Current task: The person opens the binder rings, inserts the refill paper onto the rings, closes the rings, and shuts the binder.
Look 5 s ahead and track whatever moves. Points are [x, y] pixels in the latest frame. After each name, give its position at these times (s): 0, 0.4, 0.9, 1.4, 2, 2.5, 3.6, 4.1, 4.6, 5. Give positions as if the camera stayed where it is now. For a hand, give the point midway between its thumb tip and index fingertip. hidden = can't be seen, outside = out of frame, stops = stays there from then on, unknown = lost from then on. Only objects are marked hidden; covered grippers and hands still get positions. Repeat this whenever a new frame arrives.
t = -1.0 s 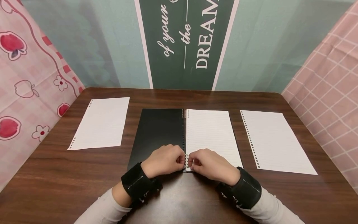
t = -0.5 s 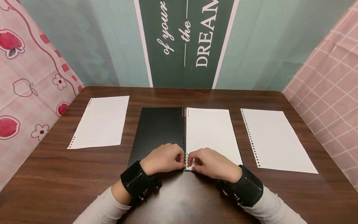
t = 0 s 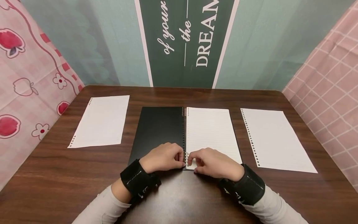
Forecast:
left hand: [185, 167] [185, 165] [184, 166] [186, 165] [187, 164] [184, 164] [182, 164] [182, 158] [186, 145] [195, 144]
right hand: [196, 171] [197, 173] [199, 172] [196, 157] [194, 157] [194, 156] [197, 156] [196, 152] [201, 143] [208, 139]

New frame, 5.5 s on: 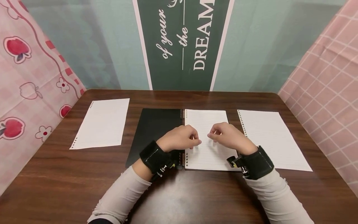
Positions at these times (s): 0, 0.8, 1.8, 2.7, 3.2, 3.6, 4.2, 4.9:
left hand: [203, 145] [220, 147] [247, 148] [251, 147] [254, 145] [257, 140] [255, 128] [257, 126]
right hand: [214, 138] [237, 129] [269, 122] [296, 131] [306, 138] [298, 145] [299, 144] [299, 141]

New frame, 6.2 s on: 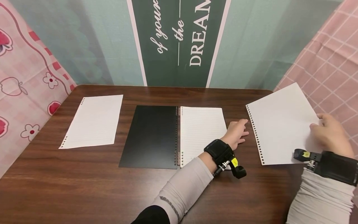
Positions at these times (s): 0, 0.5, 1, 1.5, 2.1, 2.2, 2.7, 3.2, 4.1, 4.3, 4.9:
white refill sheet with a full row of holes: [285, 128] [288, 123] [283, 119] [286, 117] [285, 118] [284, 119] [277, 117] [267, 116] [254, 113] [250, 113] [239, 114]
left hand: [251, 121] [258, 122] [263, 121] [263, 122] [258, 122] [257, 122] [253, 120] [246, 118] [232, 112] [228, 112] [217, 111]
right hand: [326, 120] [330, 115] [321, 113] [324, 110] [322, 114] [321, 115] [318, 113] [302, 113] [287, 110] [284, 110] [269, 112]

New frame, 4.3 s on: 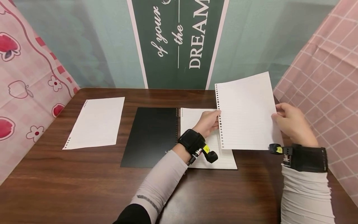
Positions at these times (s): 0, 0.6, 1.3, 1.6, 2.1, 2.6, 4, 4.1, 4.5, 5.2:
white refill sheet with a full row of holes: [247, 113] [236, 114] [221, 116] [215, 117] [209, 120] [207, 124] [206, 130] stops
left hand: [227, 112] [215, 112] [202, 113] [197, 114] [189, 115] [185, 121] [185, 128] stops
right hand: [281, 110] [266, 112] [248, 115] [243, 116] [236, 119] [234, 123] [232, 133] stops

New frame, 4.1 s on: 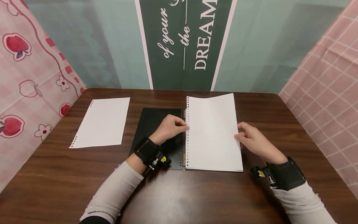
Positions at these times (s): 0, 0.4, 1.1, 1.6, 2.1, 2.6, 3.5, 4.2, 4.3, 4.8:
white refill sheet with a full row of holes: [212, 131] [213, 131] [212, 133] [211, 136] stops
left hand: [192, 129] [192, 129] [192, 130] [192, 132] [191, 132] [191, 133] [188, 111] [192, 115] [192, 114] [195, 116]
right hand: [239, 135] [239, 135] [239, 134] [241, 125] [228, 118] [223, 117] [219, 118] [217, 121] stops

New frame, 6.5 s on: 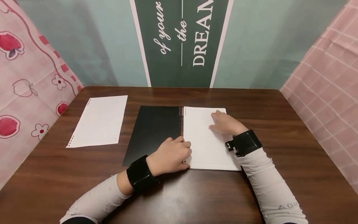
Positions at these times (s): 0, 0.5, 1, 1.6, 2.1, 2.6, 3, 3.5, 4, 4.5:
left hand: [189, 165] [189, 152] [163, 124] [135, 119] [120, 117] [108, 118] [95, 120] [83, 121] [77, 121] [81, 129]
right hand: [216, 120] [217, 114] [211, 109] [199, 107] [193, 109] [186, 109] [181, 109] [175, 109] [166, 110] [157, 111]

